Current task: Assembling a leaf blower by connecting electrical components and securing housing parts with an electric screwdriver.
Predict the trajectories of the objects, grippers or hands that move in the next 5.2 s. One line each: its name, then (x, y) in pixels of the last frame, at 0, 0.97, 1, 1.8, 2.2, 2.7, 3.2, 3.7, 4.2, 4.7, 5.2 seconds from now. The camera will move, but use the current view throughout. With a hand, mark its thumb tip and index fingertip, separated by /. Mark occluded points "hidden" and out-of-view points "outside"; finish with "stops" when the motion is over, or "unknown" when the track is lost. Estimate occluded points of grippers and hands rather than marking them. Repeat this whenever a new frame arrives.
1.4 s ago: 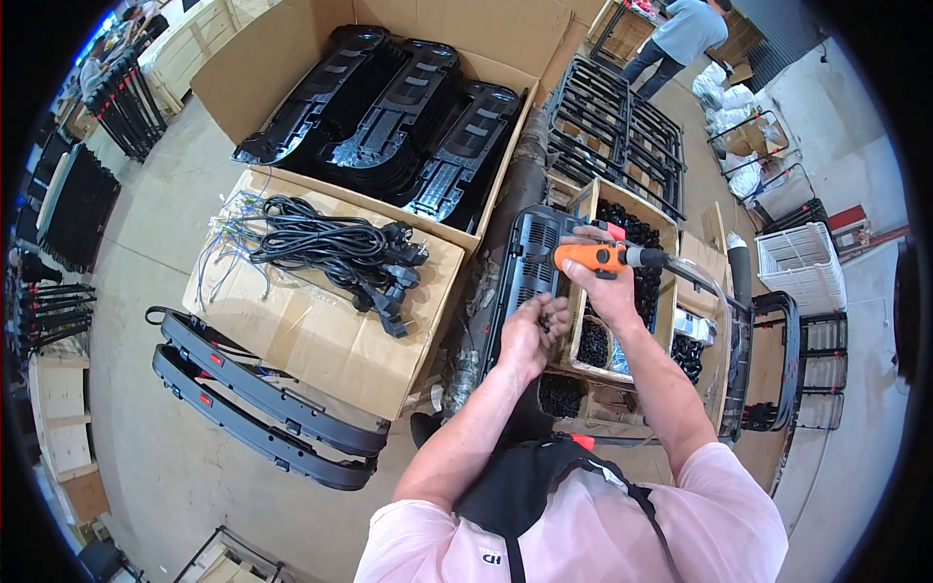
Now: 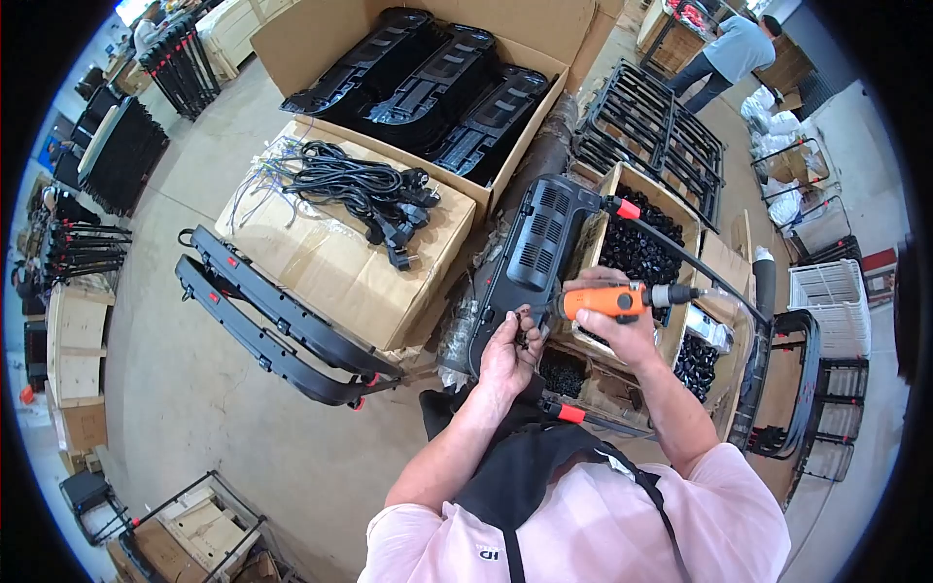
orange power screwdriver: (609, 300) (557, 299) (557, 299) (567, 310) (578, 326) (554, 325) (536, 328) (523, 326) (699, 428) (644, 490) (611, 395)
handful of small black screws: (520, 337) hidden hidden (508, 361) (505, 356) hidden hidden hidden (577, 331) hidden hidden
left hand: (509, 313)/(526, 311) (522, 336)/(536, 335) (521, 337)/(535, 335) (494, 334)/(511, 333) (489, 329)/(505, 326) (504, 339)/(523, 332) (514, 341)/(530, 349) (518, 348)/(532, 346) (576, 313)/(588, 309) (600, 337)/(601, 338) (586, 397)/(553, 398)
right hand: (582, 314)/(586, 273) (534, 312)/(538, 274) (532, 312)/(536, 273) (537, 325)/(540, 283) (553, 342)/(558, 297) (531, 339)/(535, 297) (516, 342)/(514, 305) (509, 343)/(507, 306) (687, 436)/(697, 412) (630, 486)/(634, 477) (608, 392)/(601, 390)

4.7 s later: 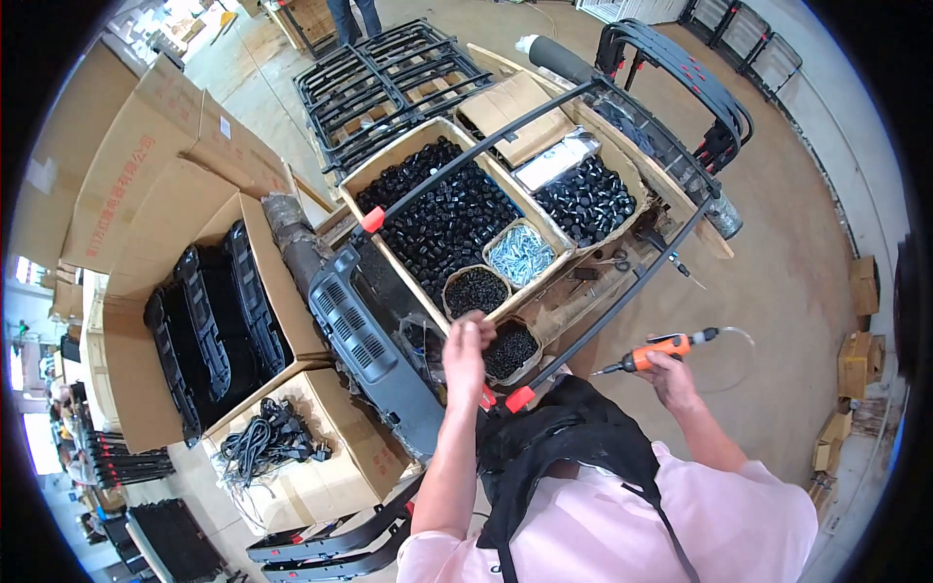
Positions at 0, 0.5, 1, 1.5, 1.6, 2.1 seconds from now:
orange power screwdriver: (660, 351) (565, 299) (555, 310) stops
black vented housing with tube frame: (369, 347) (370, 353) (371, 363) (384, 357) (385, 353) (366, 402)
left hand: (469, 326)/(478, 315) (530, 354)/(515, 379) (533, 353)/(522, 378) (544, 348)/(532, 354) (574, 363)/(562, 373) (530, 410)/(540, 394)
right hand: (651, 355)/(650, 337) (564, 295)/(558, 300) (603, 334)/(597, 339) (426, 172)/(436, 160) (422, 173)/(433, 160) (415, 152)/(422, 135)

